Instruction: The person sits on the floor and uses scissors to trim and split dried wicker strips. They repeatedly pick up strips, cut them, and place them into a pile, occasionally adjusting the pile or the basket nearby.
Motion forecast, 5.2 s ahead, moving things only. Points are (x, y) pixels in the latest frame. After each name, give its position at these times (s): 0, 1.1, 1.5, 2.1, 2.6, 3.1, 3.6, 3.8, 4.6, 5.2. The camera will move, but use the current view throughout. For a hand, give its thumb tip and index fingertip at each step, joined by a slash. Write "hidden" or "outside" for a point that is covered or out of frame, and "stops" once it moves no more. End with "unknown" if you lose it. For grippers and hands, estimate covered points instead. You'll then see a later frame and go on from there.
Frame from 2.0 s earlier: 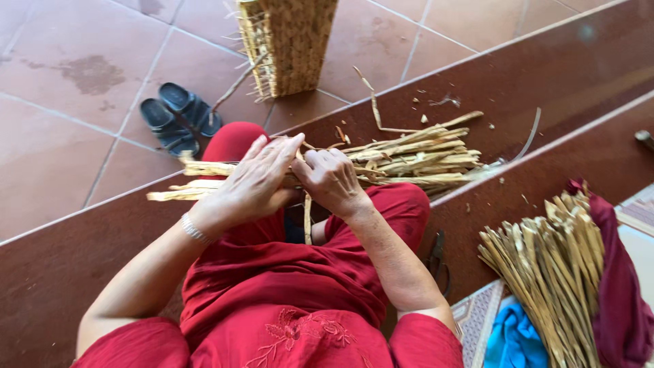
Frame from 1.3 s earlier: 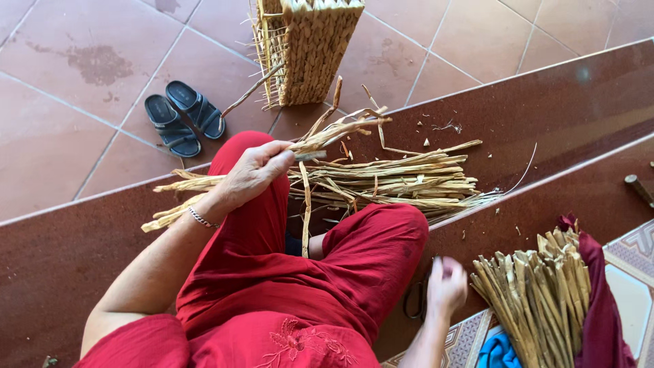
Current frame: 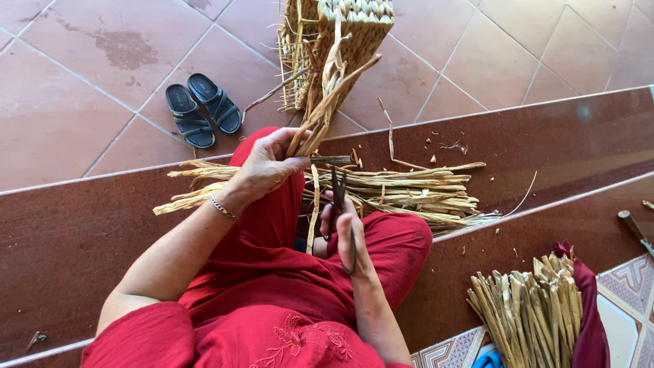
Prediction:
dark metal scissors: (340, 210) (342, 194) (394, 183) (404, 173) (376, 191) (393, 189) (397, 202) (396, 199) (389, 192) (388, 207)
small bunch of twisted dried wicker strips: (286, 158) (276, 162) (283, 169) (280, 172) (274, 173) (270, 172) (268, 168) (268, 169) (268, 180) (266, 170)
left hand: (307, 162)/(311, 135) (311, 167)/(316, 143) (313, 178)/(320, 155) (317, 172)/(318, 152) (313, 163)/(318, 160) (301, 153)/(306, 157) (288, 163)/(293, 157) (288, 170)/(293, 163) (293, 188)/(300, 183) (276, 163)/(281, 160)
right hand: (350, 218)/(330, 194) (359, 198)/(333, 192) (383, 181)/(384, 154) (393, 176)/(386, 159) (355, 185)/(368, 159) (391, 185)/(372, 172) (407, 198)/(377, 177) (396, 196)/(371, 176) (392, 185)/(367, 192) (397, 205)/(367, 184)

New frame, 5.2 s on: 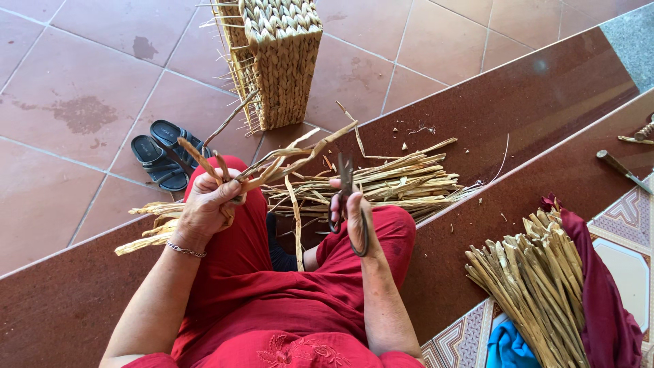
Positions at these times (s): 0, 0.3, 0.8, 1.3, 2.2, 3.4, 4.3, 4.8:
dark metal scissors: (348, 199) (354, 191) (369, 189) (322, 199) (416, 228) (418, 294) stops
small bunch of twisted dried wicker strips: (227, 192) (228, 194) (227, 192) (229, 195) (244, 174) (476, 169) outside (516, 341)
left hand: (235, 183)/(240, 179) (232, 190)/(237, 186) (231, 188)/(239, 181) (242, 190)/(248, 181) (250, 196)/(250, 153) (467, 185)/(481, 165) (350, 177)/(353, 147) (338, 174)/(335, 163)
right hand: (362, 195)/(333, 182) (373, 183)/(337, 171) (384, 182)/(352, 174) (334, 204)/(305, 183) (405, 219)/(411, 213) (397, 228)/(427, 206) outside (566, 355)/(571, 366)

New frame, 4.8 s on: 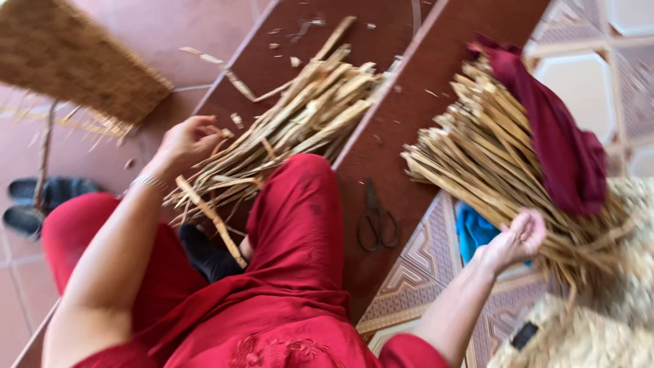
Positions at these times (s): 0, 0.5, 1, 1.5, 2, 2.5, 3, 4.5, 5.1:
handful of long dried wicker strips: (268, 128) (268, 128) (278, 117) (280, 108) (281, 116) (252, 121) (165, 145) (162, 186) (184, 186)
left hand: (218, 137)/(212, 123) (279, 118)/(269, 91) (288, 118)/(277, 104) (290, 110)/(288, 103) (280, 133)/(282, 121) (228, 152)/(238, 144) (142, 150)/(139, 132) (136, 174)/(156, 156) (168, 198)/(188, 171)
right hand: (533, 210)/(541, 216) (455, 227)/(455, 248) unknown

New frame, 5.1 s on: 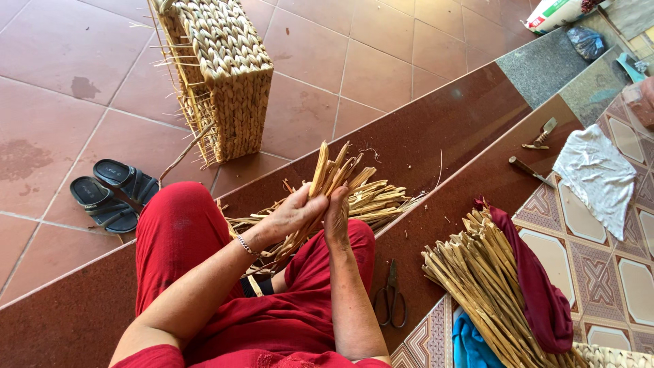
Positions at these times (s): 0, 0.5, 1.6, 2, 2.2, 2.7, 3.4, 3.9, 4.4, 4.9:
dark metal scissors: (390, 296) (390, 296) (390, 296) (390, 296) (390, 296) (390, 296) (390, 296) (390, 296) (390, 296) (389, 259)
handful of long dried wicker strips: (312, 202) (309, 201) (321, 221) (322, 222) (321, 221) (328, 220) (324, 225) (310, 218) stops
left hand: (322, 200)/(330, 192) (324, 198)/(323, 186) (339, 217)/(345, 213) (341, 219)/(340, 222) (341, 217)/(344, 212) (344, 220)/(343, 203) (342, 222)/(344, 218) (333, 207)/(336, 203) (334, 206)/(333, 205) (333, 202)/(330, 217)
right hand: (344, 184)/(332, 169) (334, 196)/(365, 179) (367, 197)/(369, 200) (374, 195)/(369, 198) (380, 194)/(372, 191) (365, 200)/(368, 199) (369, 203)/(373, 202) (388, 283)/(400, 278) (389, 304)/(402, 299) (393, 265)/(382, 243)

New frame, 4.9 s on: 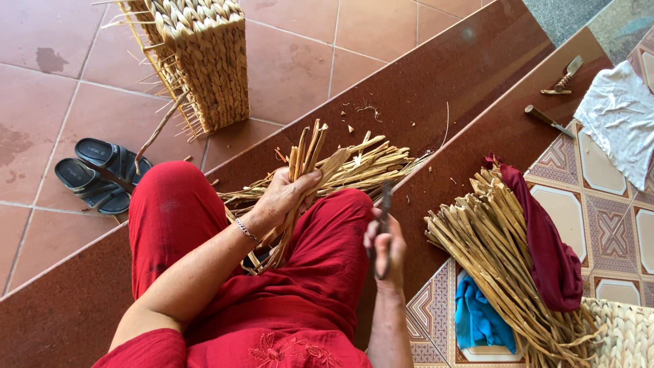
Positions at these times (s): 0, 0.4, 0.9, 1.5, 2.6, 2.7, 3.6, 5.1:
dark metal scissors: (383, 229) (345, 199) (364, 195) (374, 188) (400, 250) stops
handful of long dried wicker strips: (293, 194) (291, 189) (293, 191) (305, 198) (288, 195) (293, 194) (280, 189) (283, 196)
left hand: (318, 173)/(315, 190) (316, 176)/(314, 189) (317, 179)/(317, 190) (329, 185)/(335, 182) (317, 196)/(324, 189) (322, 203)/(329, 193) (299, 198)/(308, 182) (315, 193)/(314, 186)
right hand: (386, 237)/(376, 212) (336, 217)/(348, 178) (360, 203)/(350, 186) (353, 187)/(362, 181) (389, 262)/(403, 247) (392, 227)/(403, 210) (344, 215)/(338, 218) (344, 202)/(344, 198)

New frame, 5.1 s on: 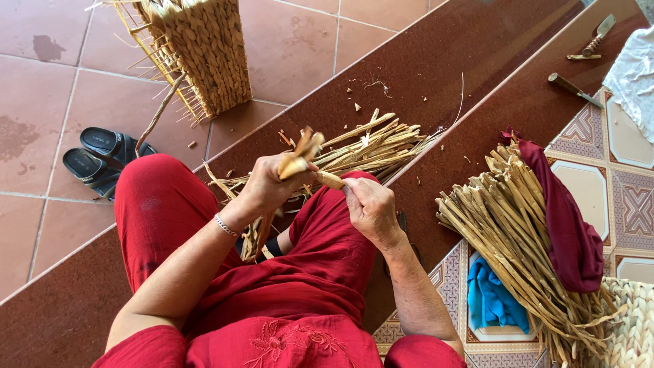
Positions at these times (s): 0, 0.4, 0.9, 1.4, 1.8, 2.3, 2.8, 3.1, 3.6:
handful of long dried wicker strips: (281, 182) (290, 190) (291, 195) (282, 179) (286, 186) (302, 189) (303, 188) (324, 175) (349, 185)
left hand: (314, 178)/(314, 170) (320, 188)/(321, 185) (325, 184)/(325, 170) (311, 159)/(319, 149) (321, 175)/(328, 172) (324, 176)/(336, 177) (334, 175)/(334, 170) (334, 194)/(328, 190) (314, 142)/(326, 135)
right hand: (345, 186)/(346, 181) (344, 181)/(344, 176) (331, 175)/(331, 171) (335, 164)/(335, 152) (371, 142)/(362, 147) (342, 145)/(343, 146) (315, 163)/(314, 140) (407, 116)/(377, 127) (413, 117)/(394, 133)

